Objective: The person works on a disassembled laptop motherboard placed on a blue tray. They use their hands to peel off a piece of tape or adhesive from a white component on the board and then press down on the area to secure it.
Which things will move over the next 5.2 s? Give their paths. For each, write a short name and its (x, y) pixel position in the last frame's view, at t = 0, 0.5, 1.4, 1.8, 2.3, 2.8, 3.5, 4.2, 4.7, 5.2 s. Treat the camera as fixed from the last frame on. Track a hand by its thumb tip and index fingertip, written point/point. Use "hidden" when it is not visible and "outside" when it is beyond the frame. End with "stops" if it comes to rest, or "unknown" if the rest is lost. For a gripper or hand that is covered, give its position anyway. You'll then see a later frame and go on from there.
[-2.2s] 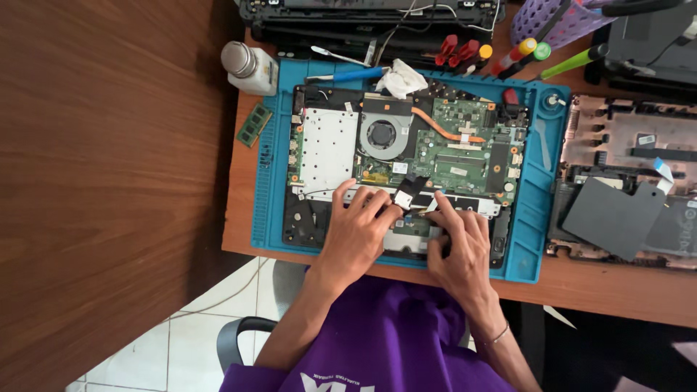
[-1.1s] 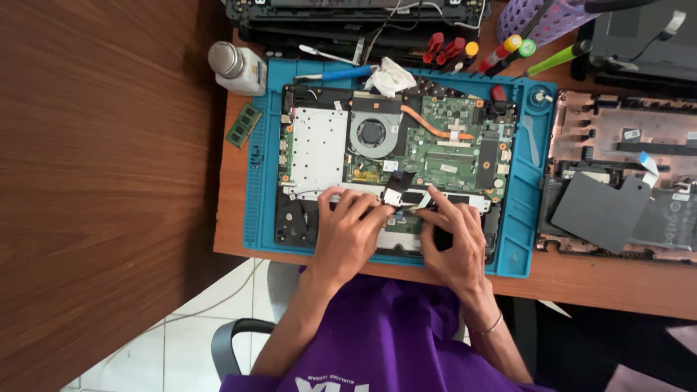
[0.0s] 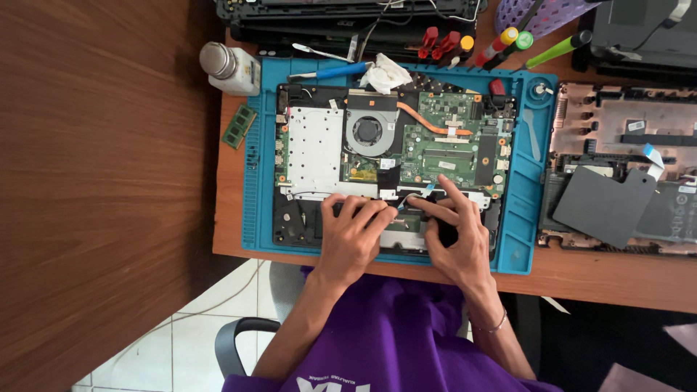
narrow white ribbon cable with blue tip: (417, 194) (416, 195) (418, 200) (418, 200) (416, 203) (429, 187) (428, 192) (405, 196) (412, 198) (410, 201)
left hand: (378, 221)/(392, 210) (379, 220)/(393, 207) (381, 213)/(390, 207) (378, 215)/(391, 208) (378, 215)/(390, 208) (379, 214)/(391, 206) (381, 217)/(383, 212) (377, 216)/(371, 212) (370, 209)/(362, 212) (368, 201)/(364, 200)
right hand: (434, 222)/(442, 174) (433, 224)/(438, 179) (430, 221)/(440, 181) (430, 224)/(442, 182) (429, 227)/(436, 185) (422, 232)/(420, 185) (414, 211)/(413, 189) (409, 205)/(411, 201) (415, 214)/(398, 204) (414, 225)/(396, 210)

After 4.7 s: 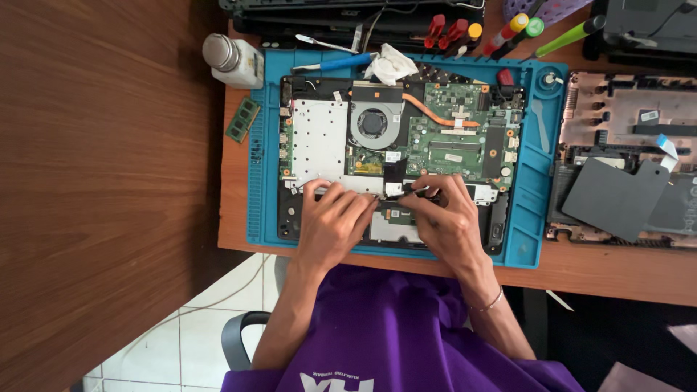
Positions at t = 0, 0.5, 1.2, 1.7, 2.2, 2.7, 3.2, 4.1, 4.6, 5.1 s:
thin black wire: (311, 180) (313, 176) (314, 176) (316, 173) (315, 178) (315, 178) (315, 179) (319, 171) (322, 165) (324, 166)
left hand: (375, 201)/(366, 205) (372, 194)/(368, 193) (371, 207)/(371, 204) (368, 211)/(375, 199) (368, 212)/(380, 202) (368, 213)/(378, 198) (371, 216)/(381, 197) (369, 207)/(376, 196) (364, 200)/(375, 194) (370, 204)/(377, 195)
right hand: (420, 206)/(403, 197) (419, 218)/(401, 203) (416, 222)/(398, 207) (423, 222)/(400, 199) (424, 222)/(402, 202) (426, 221)/(401, 200) (427, 218)/(398, 198) (423, 220)/(402, 200) (423, 225)/(401, 199) (423, 229)/(402, 201)

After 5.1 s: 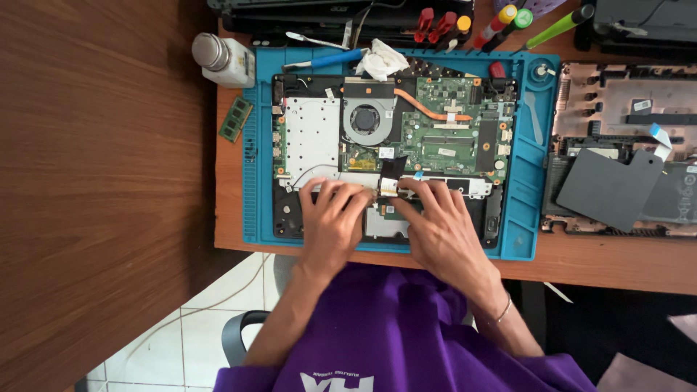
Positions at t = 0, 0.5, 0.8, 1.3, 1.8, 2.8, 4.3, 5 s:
thin black wire: (317, 166) (317, 165) (315, 165) (316, 166) (318, 167) (318, 166) (317, 165) (303, 171)
left hand: (364, 202)/(371, 193) (360, 206)/(370, 193) (363, 199)/(367, 188) (361, 204)/(367, 195) (373, 200)/(373, 193) (369, 203)/(368, 196) (362, 199)/(364, 192) (333, 198)/(326, 196)
right hand: (418, 226)/(396, 198) (415, 231)/(396, 199) (412, 228)/(394, 198) (413, 231)/(391, 193) (414, 229)/(394, 193) (415, 226)/(399, 198) (401, 211)/(395, 203) (398, 210)/(393, 200)

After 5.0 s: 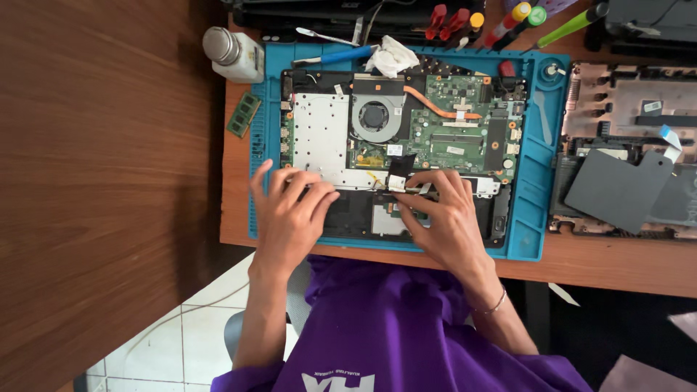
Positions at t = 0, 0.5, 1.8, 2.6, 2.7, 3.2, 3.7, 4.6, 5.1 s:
yellow tape strip: (375, 179) (375, 179) (389, 196) (385, 197) (386, 198) (383, 199) (385, 199) (379, 194) (381, 186)
black and white wide ribbon cable: (397, 176) (397, 176) (395, 183) (395, 185) (395, 184) (393, 189) (391, 194) (396, 180) (396, 177)
left hand: (338, 194)/(331, 191) (294, 201)/(284, 202) (369, 195)/(368, 191) (366, 203)/(366, 197) (365, 204)/(366, 198) (364, 208)/(367, 201) (363, 202)/(364, 194) (371, 205)/(369, 197) (388, 208)/(398, 191)
right hand: (404, 207)/(399, 197) (404, 206)/(398, 197) (401, 217)/(404, 210) (400, 212)/(402, 199) (399, 212)/(402, 197) (400, 200)/(408, 148) (407, 218)/(409, 213) (419, 193)/(421, 187) (422, 194)/(421, 183)

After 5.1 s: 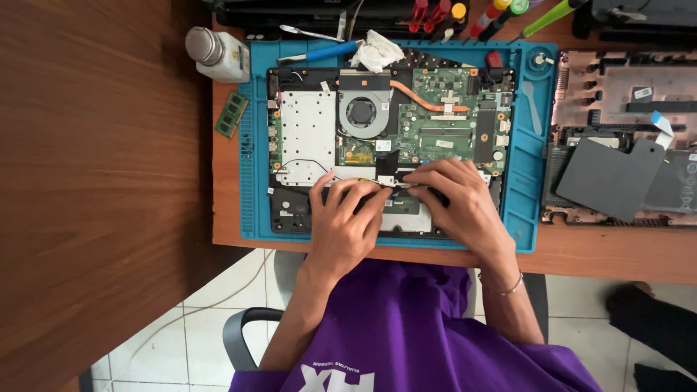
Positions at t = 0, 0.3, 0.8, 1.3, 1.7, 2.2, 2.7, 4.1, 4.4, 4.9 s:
yellow tape strip: (371, 184) (373, 178) (375, 170) hidden hidden hidden hidden hidden hidden hidden
narrow white ribbon cable with blue tip: hidden (421, 179) (421, 179) (413, 180) (411, 179) (415, 184) (413, 185) (394, 230) stops
thin black wire: (307, 160) (310, 157) (309, 158) (303, 169) (300, 172) (303, 175) (306, 169) stops
left hand: (379, 206)/(388, 189) (381, 201)/(388, 184) (375, 196)/(378, 187) (373, 197)/(369, 187) (369, 200)/(369, 195) (386, 202)/(387, 192) (389, 194)/(390, 185) (390, 193)/(389, 187) (389, 193)/(388, 187) (383, 202)/(389, 193)
right hand: (412, 190)/(410, 180) (432, 198)/(432, 189) (426, 202)/(420, 191) (411, 189)/(418, 187) (412, 186)/(419, 185) (414, 193)/(424, 186) (421, 195)/(421, 188) (398, 221)/(400, 214) (417, 204)/(413, 186) (420, 197)/(412, 179)

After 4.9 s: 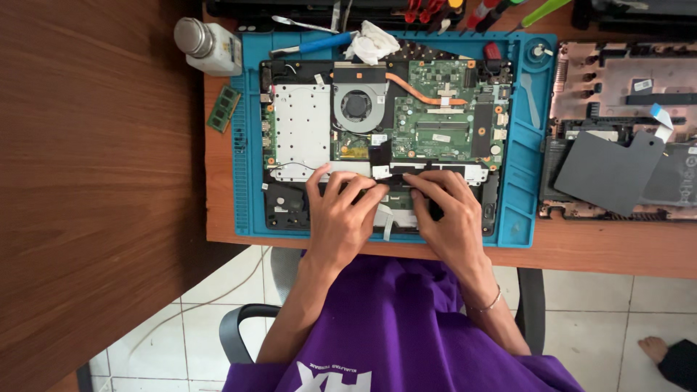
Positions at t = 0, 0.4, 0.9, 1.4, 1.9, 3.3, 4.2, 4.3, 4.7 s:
left hand: (378, 197)/(384, 188) (379, 196)/(383, 186) (380, 196)/(387, 187) (375, 199)/(388, 187) (374, 198)/(388, 185) (379, 196)/(389, 185) (367, 198)/(377, 185) (367, 194)/(375, 183) (357, 192)/(364, 182)
right hand: (416, 192)/(408, 173) (414, 194)/(408, 175) (414, 193)/(408, 178) (414, 195)/(412, 182) (426, 199)/(428, 191) (424, 203)/(413, 182) (412, 208)/(394, 187) stops

